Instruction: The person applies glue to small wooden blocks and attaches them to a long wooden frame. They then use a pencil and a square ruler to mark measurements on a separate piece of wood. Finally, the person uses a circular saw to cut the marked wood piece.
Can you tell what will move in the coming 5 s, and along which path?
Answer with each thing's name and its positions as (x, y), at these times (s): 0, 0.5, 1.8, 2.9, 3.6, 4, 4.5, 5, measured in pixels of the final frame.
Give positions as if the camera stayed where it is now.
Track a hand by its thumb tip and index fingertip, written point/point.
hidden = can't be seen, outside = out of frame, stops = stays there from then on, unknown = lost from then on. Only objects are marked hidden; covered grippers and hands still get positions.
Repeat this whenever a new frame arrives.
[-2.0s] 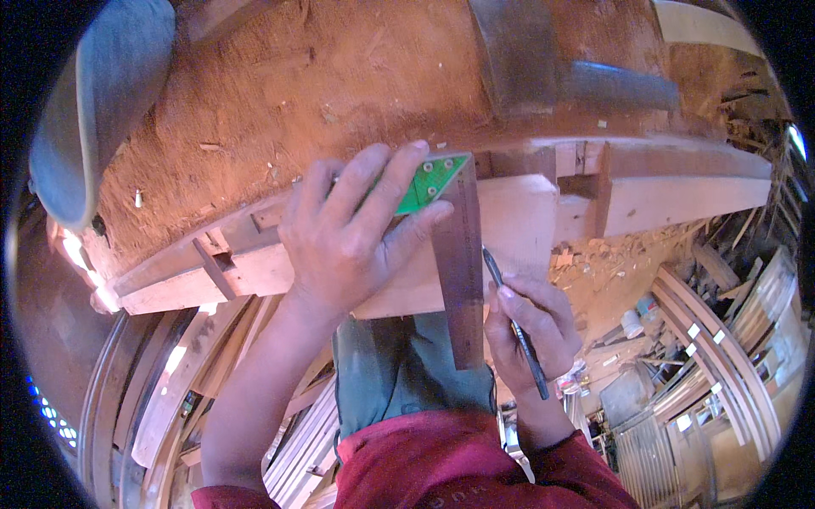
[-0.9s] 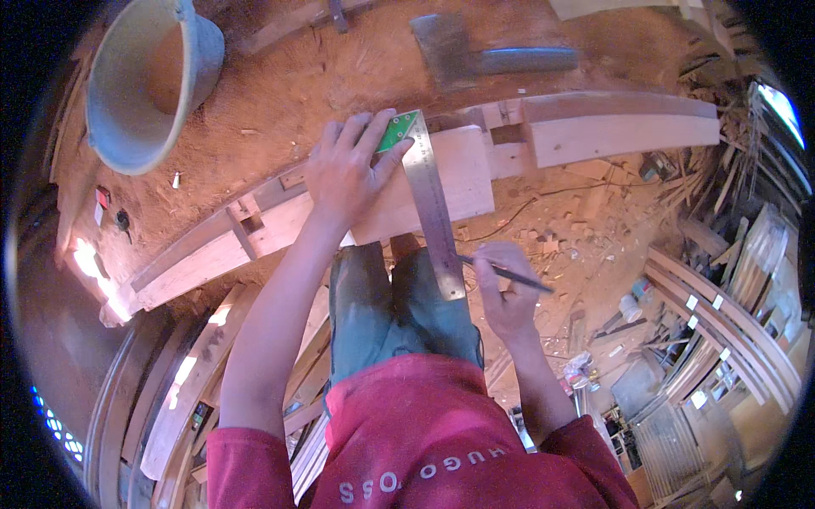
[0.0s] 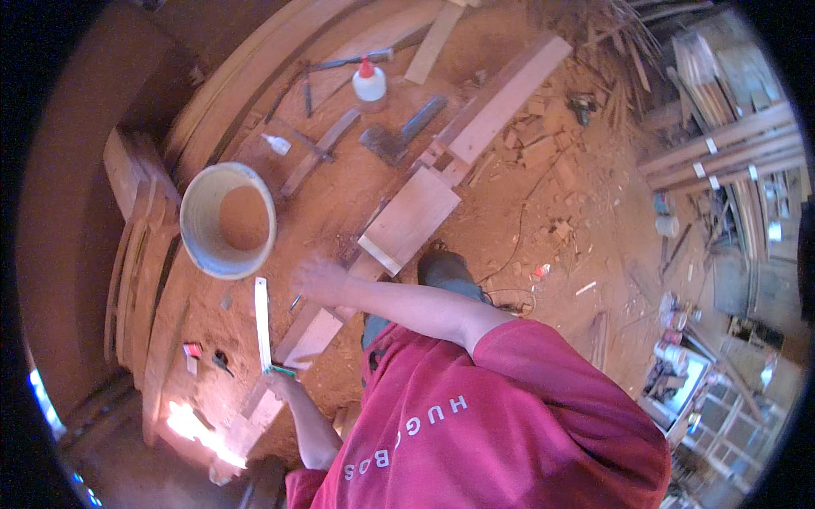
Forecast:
wide pale wooden block: (410, 219) (407, 220) (511, 74) (480, 114) (515, 80) (503, 78) (501, 74) (492, 81)
blue and grey circular saw: (582, 106) (582, 106) (582, 106) (582, 106) (582, 106) (582, 106) (583, 100) (600, 162)
left hand: (272, 367)/(274, 380) (390, 280)/(354, 234) (503, 143)/(484, 95) (456, 187)/(431, 136) (505, 119)/(479, 80) (499, 125)/(468, 85) (488, 116)/(458, 81) (480, 125)/(452, 87)
right hand: (313, 292)/(310, 289) (510, 236)/(514, 228) (554, 321)/(554, 320) (569, 281)/(569, 279) (601, 181)/(599, 180) (574, 123)/(573, 122) (574, 109)/(572, 101) (599, 163)/(606, 161)

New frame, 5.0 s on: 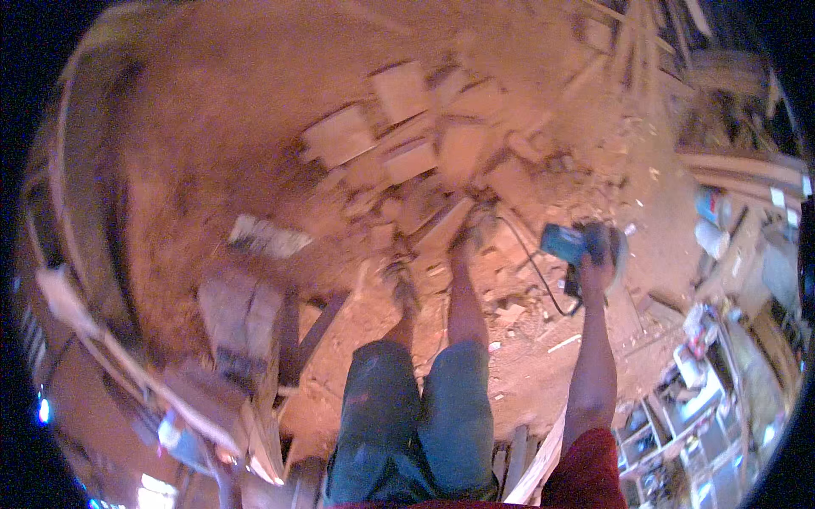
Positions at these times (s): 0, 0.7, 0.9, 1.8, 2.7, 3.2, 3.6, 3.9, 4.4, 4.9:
wide pale wooden block: (206, 402) (212, 365) (209, 364) (196, 358) (182, 320) (180, 367) (180, 374) (179, 371) (177, 368) (175, 362)
blue and grey circular saw: (586, 252) (529, 390) (516, 413) outside (298, 502) (290, 506) stops
left hand: (240, 428)/(193, 413) (245, 436)/(190, 400) (243, 432)/(188, 397) (244, 427)/(187, 395) (215, 414)/(208, 391) (207, 467)/(217, 433) (208, 461)/(217, 417) (211, 449)/(217, 424) (218, 443)/(218, 430) (214, 442)/(215, 428)
right hand: (585, 251)/(605, 239) (543, 406)/(552, 396) (539, 426)/(542, 415) outside outside outside outside outside outside outside

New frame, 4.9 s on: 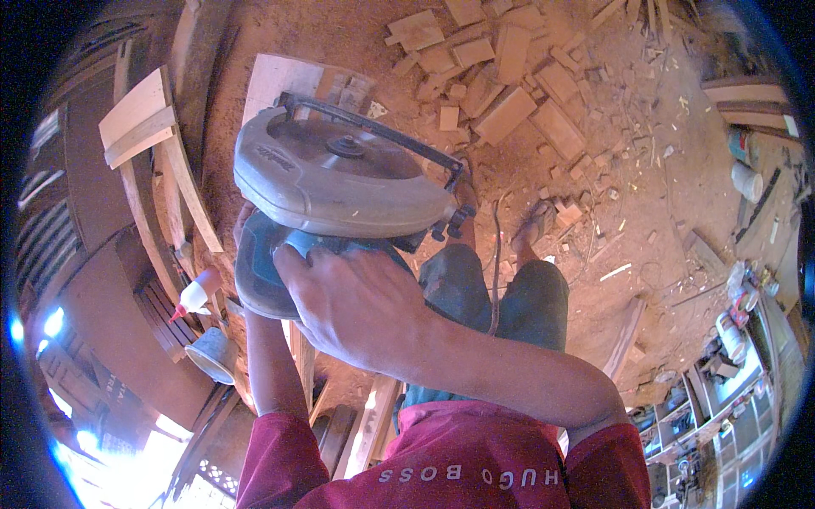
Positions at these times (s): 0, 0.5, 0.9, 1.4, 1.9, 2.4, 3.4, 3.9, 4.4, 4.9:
wide pale wooden block: (270, 90) (270, 89) (271, 88) (269, 87) (271, 85) (273, 83) (279, 81) stops
blue and grey circular saw: (339, 193) (337, 193) (336, 191) (334, 190) (332, 190) (330, 188) (322, 183) (316, 181) (312, 179) (309, 175)
left hand: (261, 209)/(268, 196) (257, 209)/(265, 195) (252, 207)/(263, 195) (260, 207)/(268, 195) (262, 212)/(270, 201) (260, 211)/(269, 197) (263, 223)/(269, 201) (256, 231)/(262, 209) (247, 227)/(254, 206) (254, 229)/(258, 214)
right hand: (303, 301)/(307, 267) (300, 296)/(303, 264) (302, 299)/(303, 264) (300, 297)/(303, 264) (297, 292)/(300, 263) (294, 291)/(296, 259) (286, 286)/(290, 255) (281, 282)/(285, 255) (276, 280)/(282, 254) (274, 277)/(278, 248)

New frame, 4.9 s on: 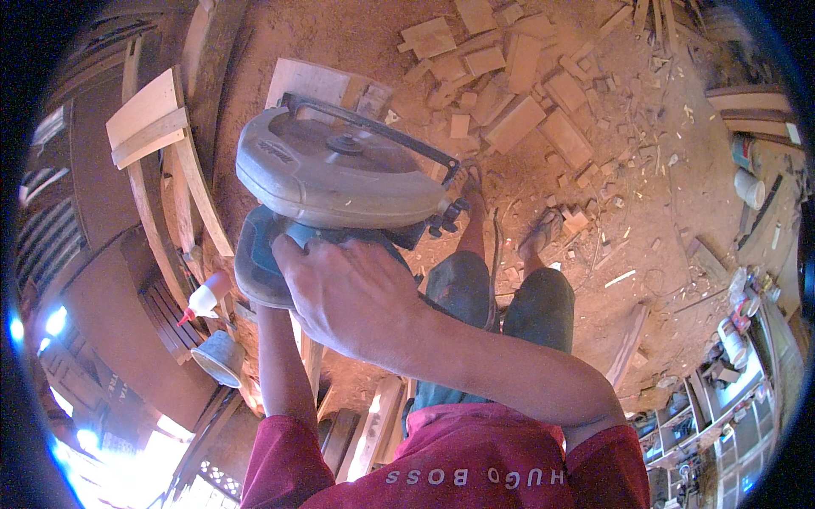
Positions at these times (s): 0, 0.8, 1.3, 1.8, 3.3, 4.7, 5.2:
blue and grey circular saw: (339, 186) (330, 183) (323, 180) (318, 176) (299, 168) (285, 160) (281, 157)
left hand: (270, 235)/(274, 219) (287, 243)/(286, 241) (283, 239)/(282, 236) (278, 234)/(277, 230) (276, 235)/(277, 228) (272, 232)/(274, 224) (272, 231)/(273, 221)
right hand: (301, 287)/(306, 258) (289, 282)/(293, 252) (281, 277)/(287, 248) (277, 276)/(282, 245) (258, 262)/(264, 237) (244, 252)/(247, 226) (242, 253)/(243, 221)

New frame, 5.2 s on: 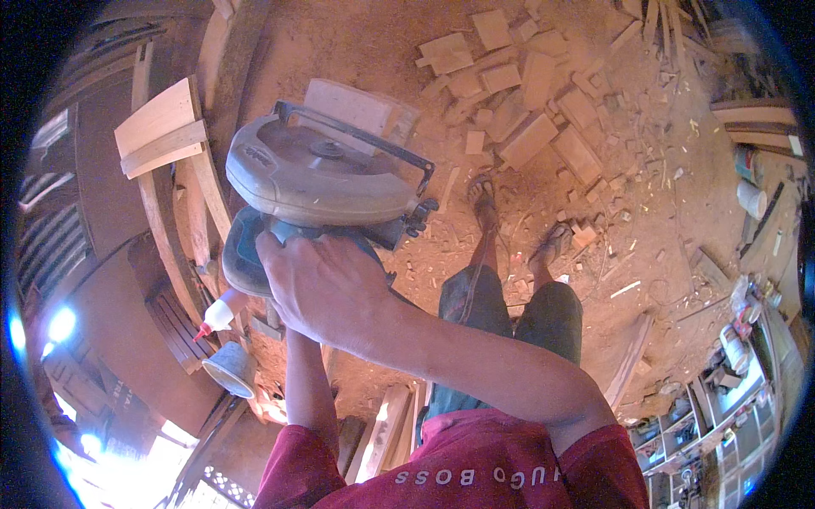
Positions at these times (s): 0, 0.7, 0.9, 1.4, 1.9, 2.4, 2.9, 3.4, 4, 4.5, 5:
wide pale wooden block: (344, 106) (346, 107) (348, 106) (328, 145) (312, 183) (326, 223) (257, 296) (239, 327) (343, 262) (323, 186) (337, 228)
blue and grey circular saw: (322, 188) (312, 183) (309, 180) (283, 164) (372, 106) (686, 127) (647, 74) (612, 65) stops
small pale wood offcut with a knot: hidden hidden hidden (453, 42) (453, 42) (453, 42) (453, 42) (453, 42) (484, 56) (475, 106) (457, 196)
left hand: (299, 253)/(300, 243) (298, 255)/(298, 243) (297, 254)/(298, 242) (299, 251)/(301, 239) (314, 241)/(317, 235) (296, 267)/(296, 258) (257, 327)/(248, 324) (248, 344)/(243, 340) (294, 299)/(292, 291) (381, 219)/(305, 191) (380, 253)/(317, 218)
right hand: (283, 285)/(284, 253) (272, 278)/(278, 254) (269, 277)/(275, 251) (246, 266)/(254, 238) (369, 227)/(376, 152) (685, 126)/(694, 107) (627, 79)/(624, 60) (581, 81)/(582, 79) (493, 58)/(490, 65) (622, 228)/(634, 214) (583, 237)/(598, 193)

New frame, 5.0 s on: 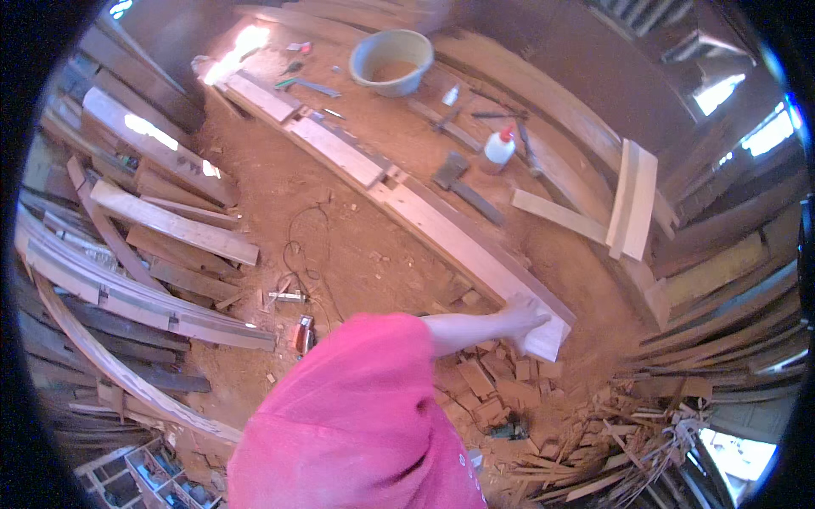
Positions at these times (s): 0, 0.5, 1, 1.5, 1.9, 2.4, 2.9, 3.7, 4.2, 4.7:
wide pale wooden block: (540, 331) (243, 285) (233, 368) (192, 240) (232, 141) (299, 114) (305, 106) (253, 117) stops
small pale wood offcut with a knot: (502, 365) (467, 366) (427, 190) (405, 199) (402, 190) (398, 178) (398, 178) (398, 178) (417, 202) (379, 169)
left hand: (521, 349)/(546, 318) (235, 302)/(247, 306) (225, 356)/(239, 360) (184, 240)/(202, 235) (212, 150)/(238, 140) (280, 117)/(287, 115) (272, 112)/(279, 121) (243, 108)/(246, 108) (243, 105)/(244, 104) (246, 103)/(246, 98)
right hand: (471, 431)/(486, 434) (446, 358)/(478, 346) (423, 202)/(453, 189) (416, 199)/(439, 191) (378, 151)/(390, 146) (320, 116)/(324, 114) (297, 118)/(308, 122) (292, 171)/(298, 177) (411, 222)/(435, 233) (374, 197)/(397, 196)

